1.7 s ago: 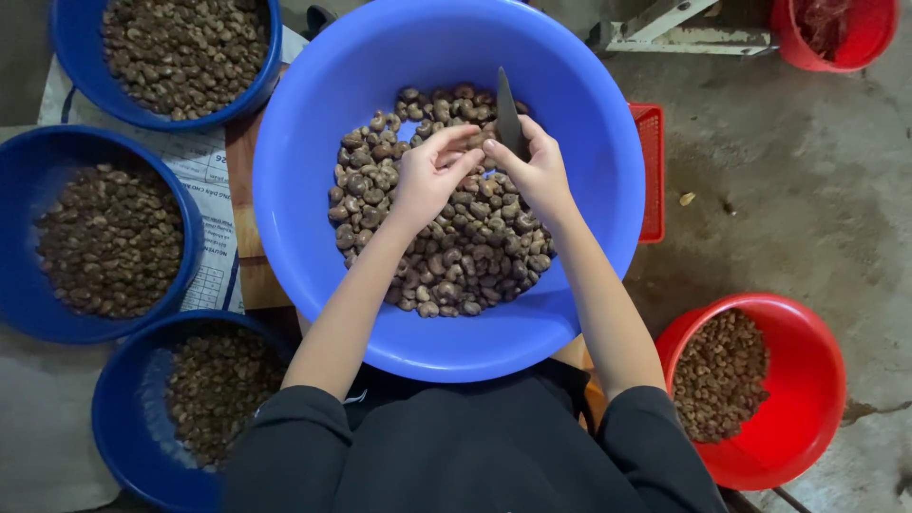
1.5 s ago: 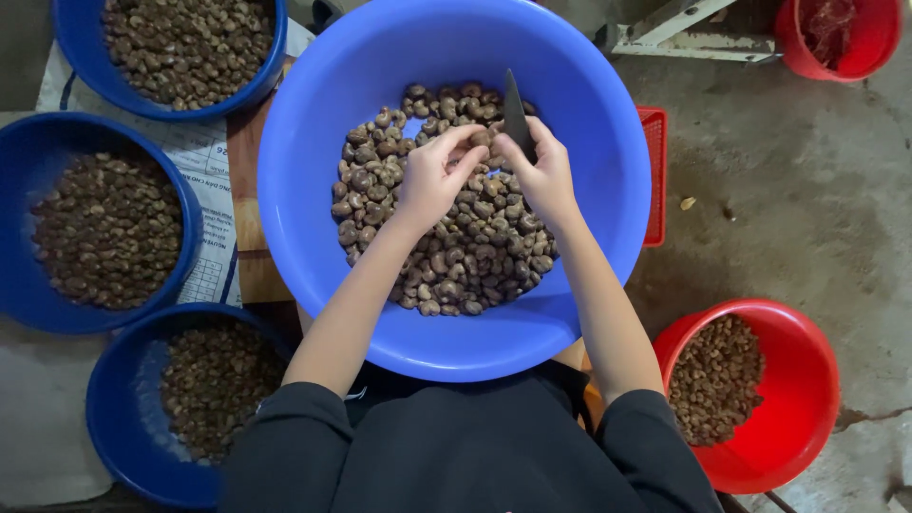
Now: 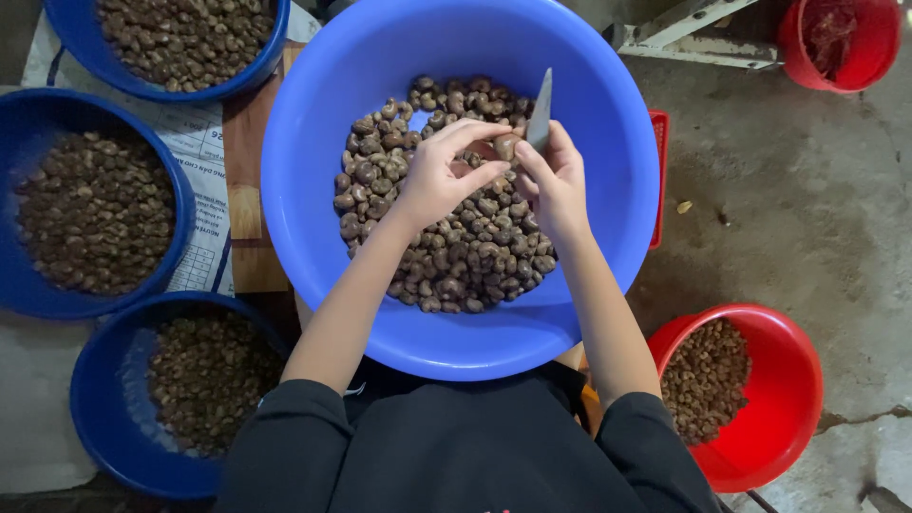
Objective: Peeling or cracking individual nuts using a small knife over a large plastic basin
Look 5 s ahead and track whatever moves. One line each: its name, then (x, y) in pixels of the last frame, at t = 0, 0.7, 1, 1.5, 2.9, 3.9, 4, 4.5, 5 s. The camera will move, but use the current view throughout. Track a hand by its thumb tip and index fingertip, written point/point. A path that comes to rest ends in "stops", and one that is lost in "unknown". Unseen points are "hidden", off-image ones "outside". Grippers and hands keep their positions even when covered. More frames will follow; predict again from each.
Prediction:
small dark-bladed knife: (539, 123) (508, 144) (543, 122) (529, 143) (554, 137) (560, 135) (626, 128) (740, 170) (530, 127)
brown cashew nut: (506, 145) (482, 119) (504, 144) (500, 128) (516, 147) (524, 154) hidden hidden hidden
left hand: (507, 164)/(509, 129) (487, 134)/(479, 108) (498, 158)/(499, 129) (501, 147)/(500, 110) (503, 163)/(513, 135) (521, 172)/(525, 142) (513, 154)/(511, 122) (490, 160)/(486, 145) (484, 145)/(481, 125)
right hand: (521, 145)/(518, 130) (513, 155)/(514, 148) (536, 137)/(527, 119) (503, 149)/(509, 133) (519, 156)/(530, 134) (526, 151)/(531, 140) (577, 139)/(586, 137) (717, 154)/(724, 160) (534, 139)/(535, 131)

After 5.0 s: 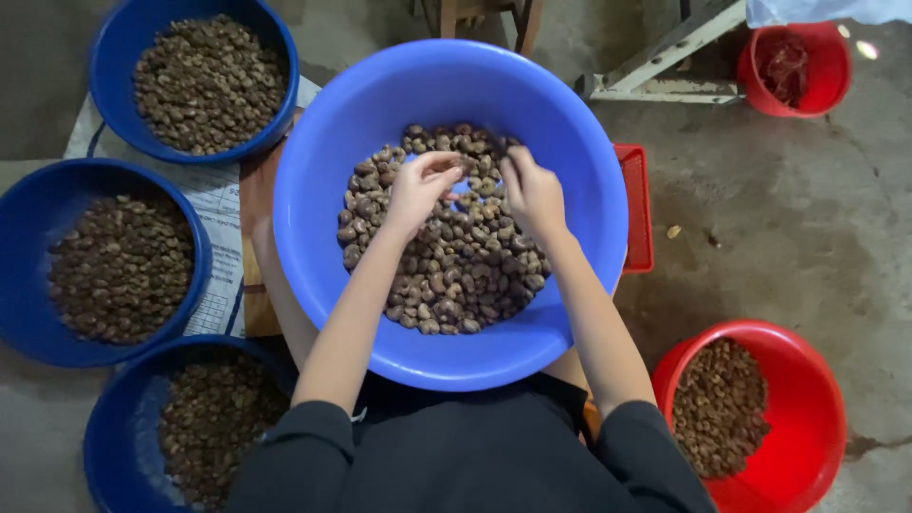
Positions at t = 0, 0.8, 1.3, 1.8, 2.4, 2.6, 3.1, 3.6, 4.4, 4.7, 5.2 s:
small dark-bladed knife: (502, 152) (480, 166) (495, 163) (493, 162) (504, 154) (511, 151) (487, 166) (485, 168) (504, 159) (495, 163) (492, 171)
brown cashew nut: hidden (448, 151) (448, 154) (451, 147) (469, 152) (488, 165) (459, 148) (450, 143) (475, 164) (463, 159) (461, 157)
left hand: (462, 170)/(459, 155) (453, 160)/(447, 139) (453, 160)/(449, 147) (448, 158)/(441, 146) (464, 166)/(462, 151) (481, 180)/(485, 162) (460, 159)/(457, 151) (451, 153)/(449, 145) (474, 171)/(481, 160) (464, 170)/(466, 183) (461, 165)/(459, 198)
right hand: (506, 162)/(507, 157) (488, 177)/(487, 168) (505, 176)/(502, 165) (499, 176)/(498, 167) (494, 169)/(492, 162) (491, 168)/(489, 159) (491, 176)/(490, 163) (490, 179)/(488, 172) (488, 179)/(492, 174) (503, 176)/(498, 171) (498, 185)/(494, 176)

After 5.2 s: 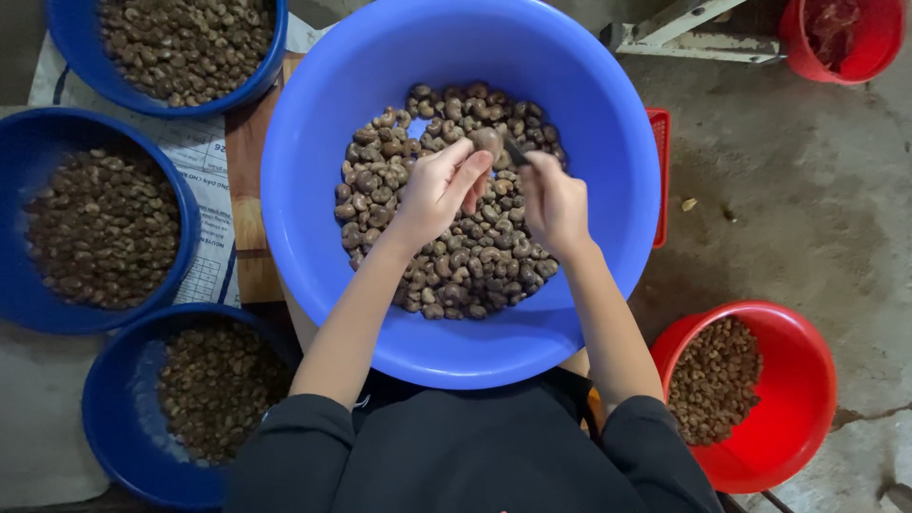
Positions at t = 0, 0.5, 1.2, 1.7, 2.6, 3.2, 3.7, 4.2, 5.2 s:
small dark-bladed knife: (517, 154) (554, 143) (510, 157) (542, 146) (721, 109) (514, 136) (507, 138) (508, 142) (542, 157)
brown cashew nut: (486, 143) (510, 157) (480, 142) (514, 167) hidden hidden hidden hidden hidden
brown cashew nut: hidden hidden hidden hidden hidden (474, 125) (473, 120) (473, 120) (510, 156)
left hand: (487, 153)/(481, 190) (497, 162)/(508, 195) (479, 154)/(490, 172) (506, 174)/(511, 204) (434, 195)/(442, 181) (466, 133)/(480, 141) (463, 131)/(479, 132) (463, 135)/(480, 130) (503, 167)/(513, 147)
right hand: (523, 170)/(519, 160) (544, 158)/(535, 134) (516, 171)/(514, 165) (526, 166)/(518, 147) (698, 118)/(686, 118) (523, 153)/(523, 143) (515, 160)/(516, 149) stops

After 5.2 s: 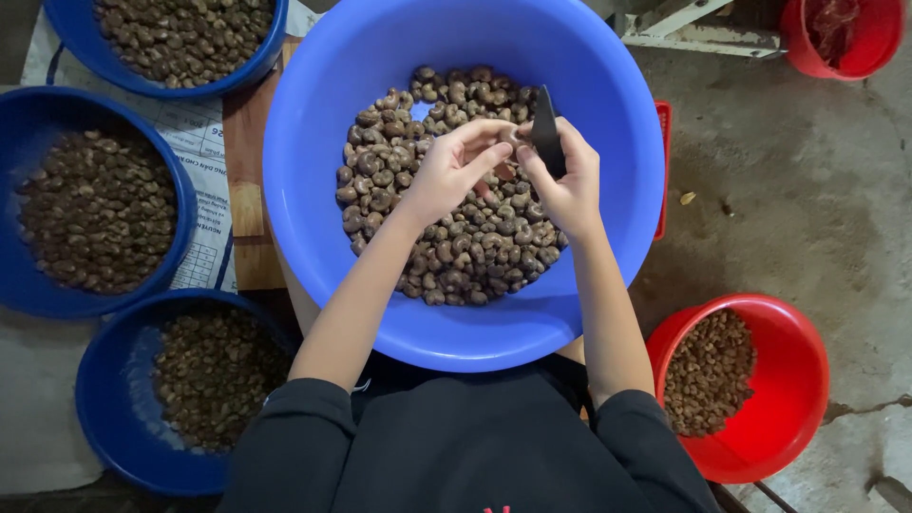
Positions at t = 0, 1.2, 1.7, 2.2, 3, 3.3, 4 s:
small dark-bladed knife: (547, 137) (538, 133) (518, 140) (519, 139) (597, 130) (747, 171) (636, 112)
brown cashew nut: (514, 137) (509, 148) (488, 128) (482, 126) (559, 152) (700, 169) hidden
left hand: (507, 148)/(518, 127) (514, 158)/(514, 137) (495, 142)/(479, 125) (483, 140)/(470, 120) (522, 183)/(517, 156) (445, 217)/(428, 206) (482, 308)/(469, 297)
right hand: (520, 144)/(521, 130) (521, 153)/(521, 138) (521, 154)/(519, 140) (520, 151)/(517, 141) (549, 141)/(564, 136) (732, 158)/(725, 163) (651, 100)/(617, 108)

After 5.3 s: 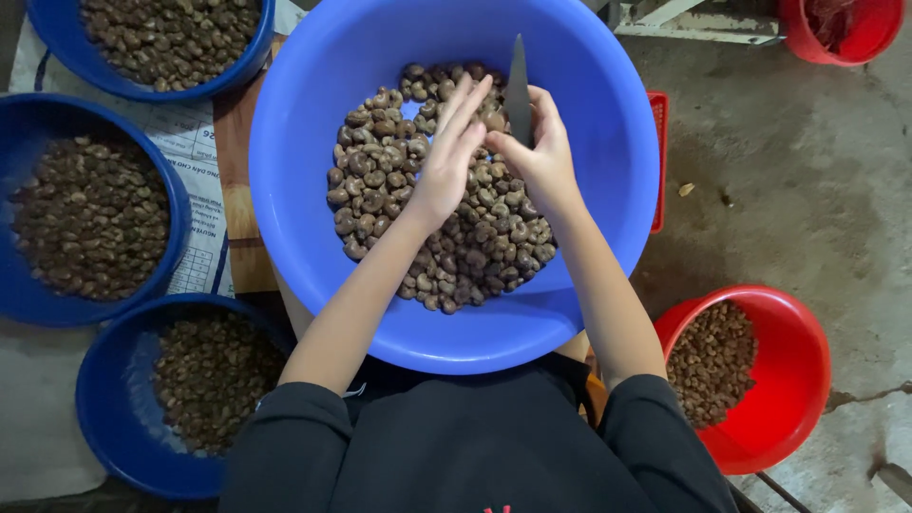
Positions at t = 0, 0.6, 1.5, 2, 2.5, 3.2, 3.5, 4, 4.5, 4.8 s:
small dark-bladed knife: (519, 103) (525, 97) (492, 123) (497, 118) (524, 106) (525, 113) (512, 130) (502, 128) (541, 109) (541, 119)
brown cashew nut: (493, 124) (476, 122) (452, 107) (450, 100) (491, 128) (488, 118) (472, 105) (476, 106) (501, 136) (503, 119)
left hand: (481, 121)/(488, 79) (485, 137)/(477, 112) (457, 116)/(446, 100) (452, 110)/(445, 92) (492, 142)/(488, 120) (490, 132)/(487, 102) (476, 118)/(470, 91) (479, 126)/(474, 103) (502, 147)/(511, 116) (499, 138)/(501, 112)
right hand: (486, 132)/(505, 99) (519, 109)/(515, 105) (502, 141)/(505, 141) (505, 139)/(508, 121) (508, 127)/(505, 116) (520, 122)/(518, 110) (515, 137)/(512, 124) (507, 140)/(511, 137) (512, 133)/(513, 123) (507, 130)/(518, 125)

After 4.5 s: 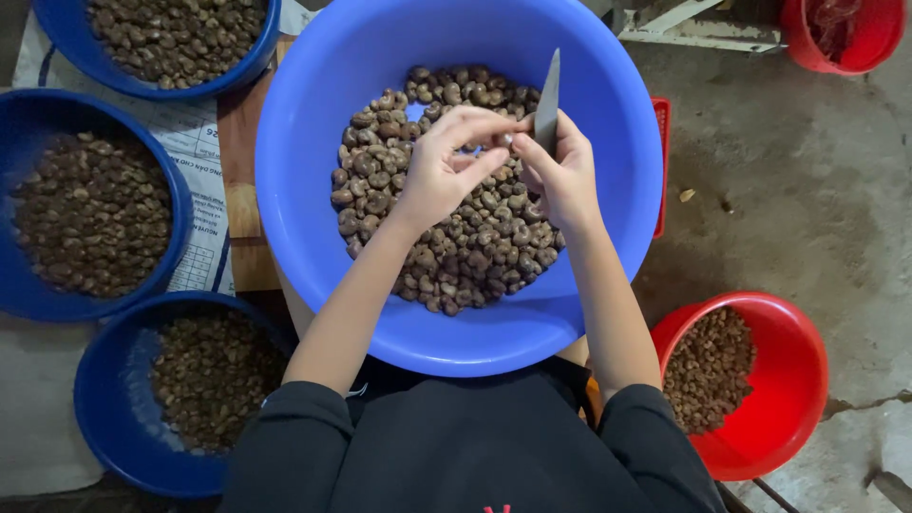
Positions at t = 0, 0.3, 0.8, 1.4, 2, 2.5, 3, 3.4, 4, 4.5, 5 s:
small dark-bladed knife: (546, 114) (546, 124) (507, 122) (512, 116) (749, 134) (714, 112) (553, 95) (491, 126) (512, 124) (516, 123) (538, 126)
brown cashew nut: (506, 140) (508, 123) (482, 118) (483, 115) (685, 143) hidden hidden hidden hidden hidden hidden
brown cashew nut: hidden hidden hidden hidden hidden hidden hidden (466, 106) (476, 121) (468, 113) (507, 137)
left hand: (506, 150)/(516, 120) (504, 142)/(506, 115) (483, 132)/(478, 116) (487, 127)/(489, 127) (498, 157)/(479, 179) (506, 222)/(529, 218) (525, 143)/(528, 125) (469, 126)/(465, 101) (482, 135)/(472, 113) (467, 127)/(462, 108) (490, 144)/(505, 122)
right hand: (516, 136)/(517, 127) (511, 134)/(522, 129) (516, 134)/(514, 123) (518, 137)/(514, 133) (712, 127)/(721, 131) (681, 102)/(696, 119) (559, 108)/(559, 118) (504, 144)/(505, 129) (520, 136)/(516, 126) (521, 138)/(517, 131) (503, 145)/(511, 123)

